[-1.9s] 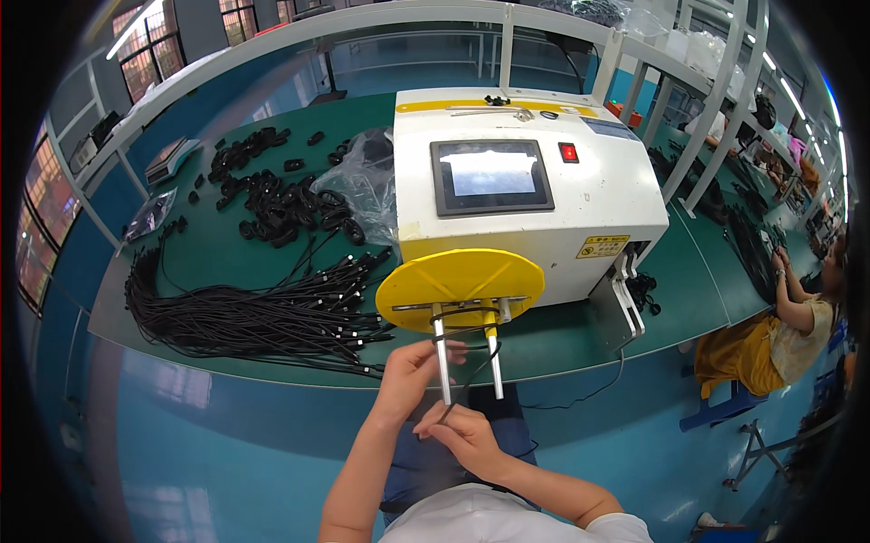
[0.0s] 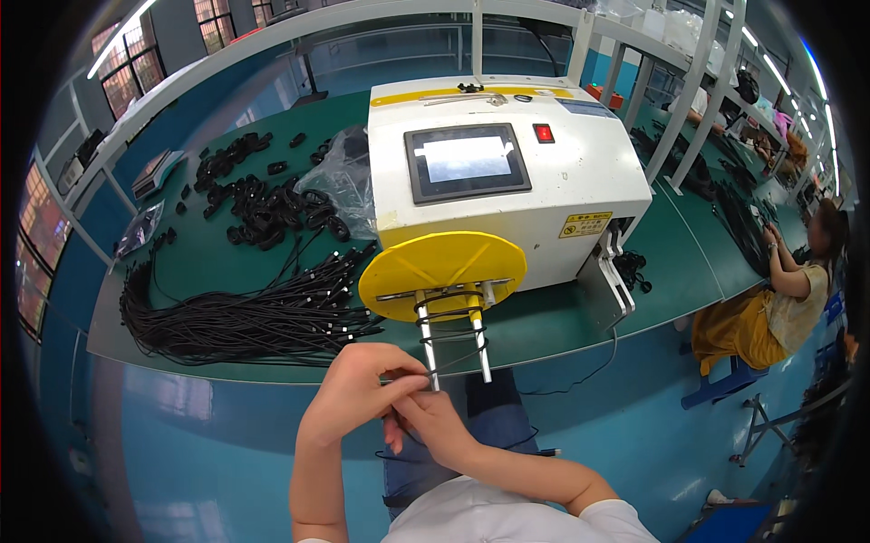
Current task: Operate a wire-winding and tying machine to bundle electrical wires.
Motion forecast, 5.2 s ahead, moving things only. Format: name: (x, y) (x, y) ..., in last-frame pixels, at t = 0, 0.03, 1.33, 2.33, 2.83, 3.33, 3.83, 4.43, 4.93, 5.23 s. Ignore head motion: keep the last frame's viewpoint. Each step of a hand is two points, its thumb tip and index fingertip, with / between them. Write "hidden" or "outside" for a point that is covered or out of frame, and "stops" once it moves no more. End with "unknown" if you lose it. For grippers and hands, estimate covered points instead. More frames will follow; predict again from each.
black cable: (450, 345) (450, 345) (455, 342) (460, 338) (470, 338) (473, 333) (475, 346) (470, 431) (471, 434) (481, 426)
left hand: (417, 373)/(417, 372) (415, 368)/(415, 366) (420, 381)/(416, 372) (454, 401)/(437, 341) (450, 344)/(451, 295) (445, 346)/(448, 298) (450, 362)/(450, 351) (498, 452)/(498, 437) (496, 458)/(493, 446) (505, 450)/(496, 438)
right hand: (391, 392)/(377, 413) (391, 391)/(377, 411) (427, 389)/(419, 387) (474, 378)/(469, 364) (520, 323)/(515, 305) (472, 321)/(469, 305) (484, 373)/(478, 357) (481, 447)/(478, 438) (480, 448)/(491, 446) (483, 445)/(494, 437)

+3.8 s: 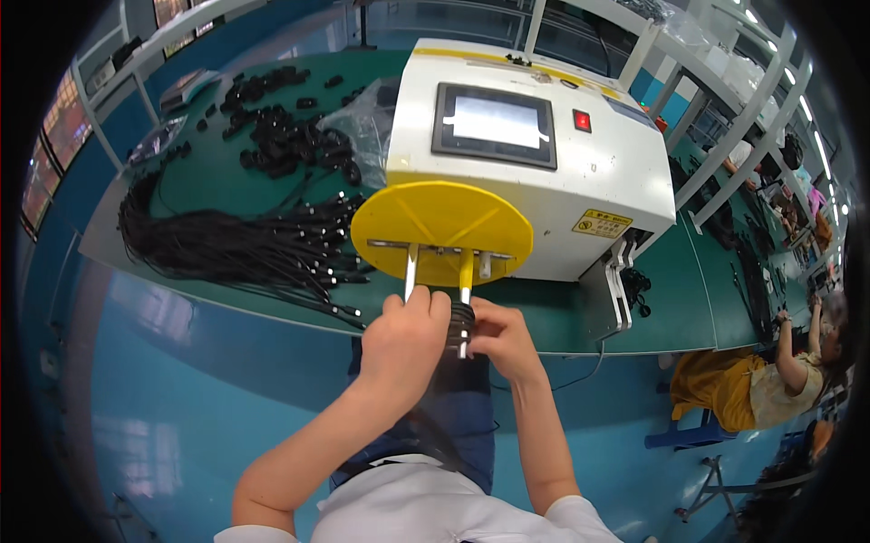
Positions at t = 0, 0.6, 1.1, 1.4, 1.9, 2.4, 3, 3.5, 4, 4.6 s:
black cable: (458, 323) (431, 411) (431, 414) (443, 408) (457, 409) (465, 408) (465, 414) (446, 378) (441, 384) (457, 380)
small black tie band: hidden hidden hidden hidden (647, 312) (650, 327) (500, 402) hidden hidden hidden
left hand: (428, 333)/(431, 321) (454, 440)/(459, 425) (451, 447)/(451, 433) (462, 440)/(456, 425) (467, 428)/(456, 419) (478, 422)/(475, 410) (482, 437)/(478, 425) (436, 395)/(428, 374) (448, 411)/(442, 389) (463, 404)/(459, 381)
right hand: (460, 355)/(458, 336) (438, 431)/(438, 420) (436, 432)/(448, 432) (440, 429)/(454, 424) (642, 318)/(644, 314) (646, 332)/(646, 331) (512, 397)/(499, 400) (445, 412)/(434, 389) (448, 398)/(441, 385) (462, 389)/(459, 380)

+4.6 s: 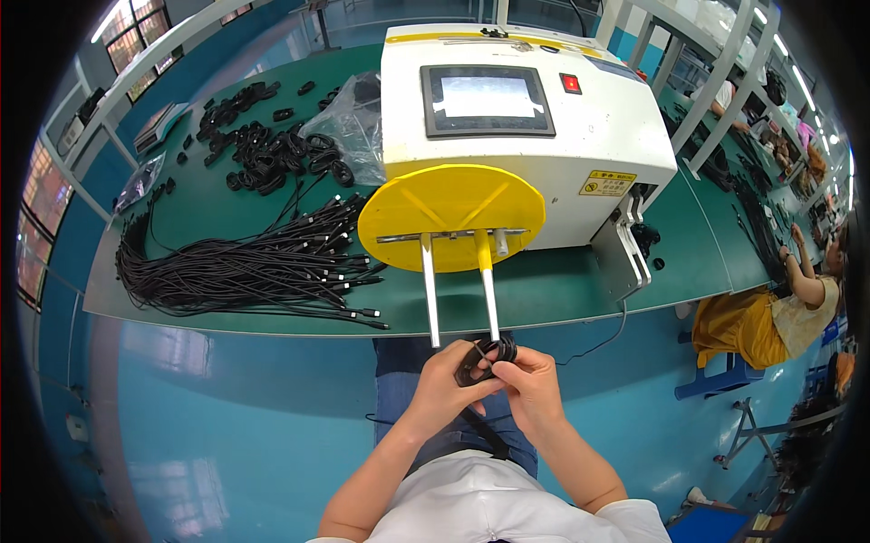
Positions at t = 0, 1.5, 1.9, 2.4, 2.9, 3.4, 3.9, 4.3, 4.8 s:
black cable: (487, 360) (483, 379) (492, 371) (486, 384) (462, 382) (461, 440) (464, 440) (442, 431) (433, 398)
left hand: (496, 384)/(488, 361) (490, 417)/(477, 341) (475, 400)/(468, 388) (457, 383)/(459, 373) (464, 378)/(467, 346) (461, 420)/(476, 407) (485, 461)/(483, 425) (474, 448)/(465, 419) (455, 414)/(450, 411)
right hand: (493, 368)/(489, 359) (508, 369)/(491, 371) (515, 363)/(502, 367) (508, 378)/(494, 379) (469, 393)/(461, 375) (474, 426)/(458, 403) (468, 429)/(452, 399) (444, 424)/(426, 389) (431, 411)/(401, 376)

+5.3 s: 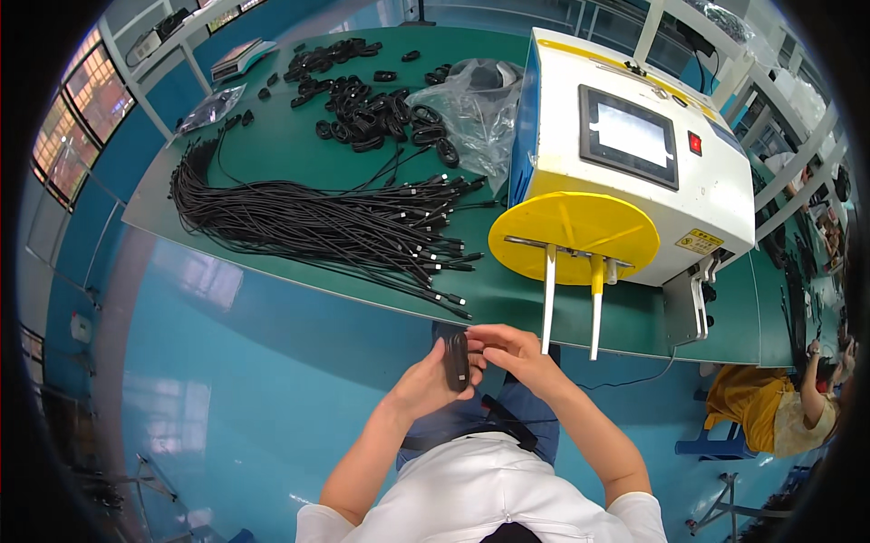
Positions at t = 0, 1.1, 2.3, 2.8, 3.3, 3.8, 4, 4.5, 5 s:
black cable: (457, 361) (480, 345) (481, 343) (441, 321) (400, 129) (412, 136) stops
black cable: hidden hidden hidden hidden hidden hidden (381, 214) (358, 191) (319, 190)
left hand: (444, 343)/(478, 351) (460, 349)/(468, 337) (482, 359)/(487, 358) (442, 334)/(447, 314) (411, 150)/(388, 137) (379, 222)/(377, 218) (380, 226)/(379, 220) (358, 207)/(359, 199) (311, 198)/(313, 192)
right hand: (486, 351)/(469, 332) (492, 335)/(483, 316) (491, 353)/(489, 342) (494, 323)/(488, 312) (510, 319)/(504, 310) stops

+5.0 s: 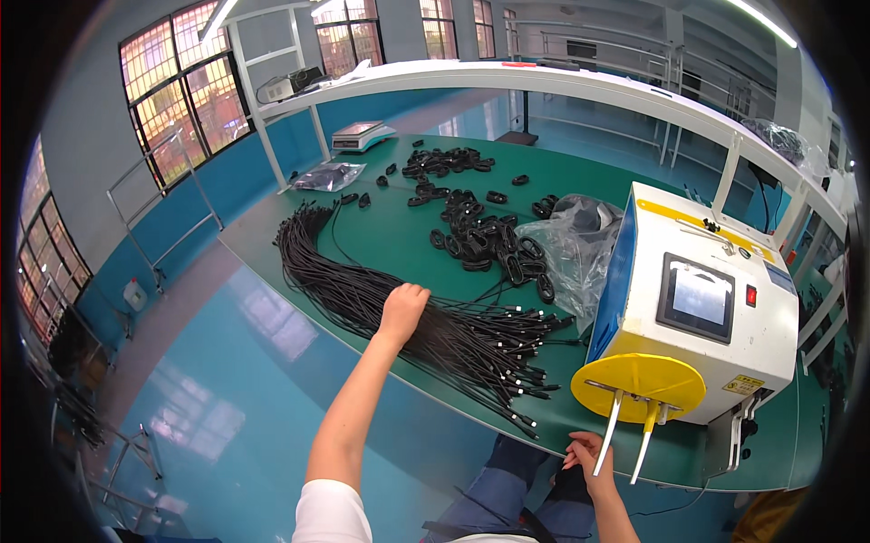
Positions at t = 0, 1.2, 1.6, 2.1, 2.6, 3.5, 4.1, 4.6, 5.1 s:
black cable: (432, 296) (606, 384) (594, 390) (575, 395) (575, 390) (537, 393) (464, 350) (463, 378) (515, 393)
left hand: (423, 301)/(427, 296) (596, 387)/(596, 384) (576, 392)/(577, 388) (541, 395)/(545, 391) (549, 393)/(556, 388) (511, 397)/(517, 393) (425, 341)/(426, 339) (442, 380)/(441, 384) (499, 396)/(506, 393)
right hand: (573, 445)/(570, 438) (643, 417)/(649, 410) (644, 413)/(651, 410) (658, 422)/(662, 414) (640, 416)/(647, 415) (657, 437)/(660, 433) (629, 465)/(631, 459) (568, 447)/(566, 430) (528, 394)/(520, 383)

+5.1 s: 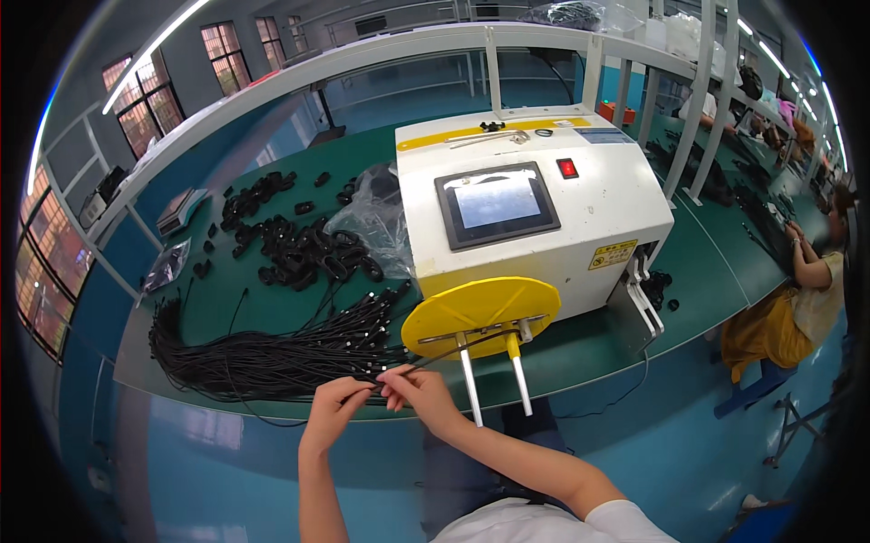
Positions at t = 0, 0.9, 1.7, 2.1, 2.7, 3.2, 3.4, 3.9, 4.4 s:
black cable: (378, 384) (386, 381) (476, 379) (494, 379) stops
left hand: (366, 394)/(372, 388) (368, 391)/(371, 385) (413, 412)/(417, 400) (453, 416)/(457, 401) (458, 416)/(463, 402) (458, 416)/(464, 403) (457, 414)/(464, 403) stops
right hand: (388, 380)/(377, 373) (470, 430)/(461, 420) (484, 433)/(475, 423) (489, 436)/(480, 426) (535, 401)/(528, 392) (533, 391)/(531, 388) (533, 391)/(531, 388) (536, 389)/(533, 387) (528, 388)/(526, 384)

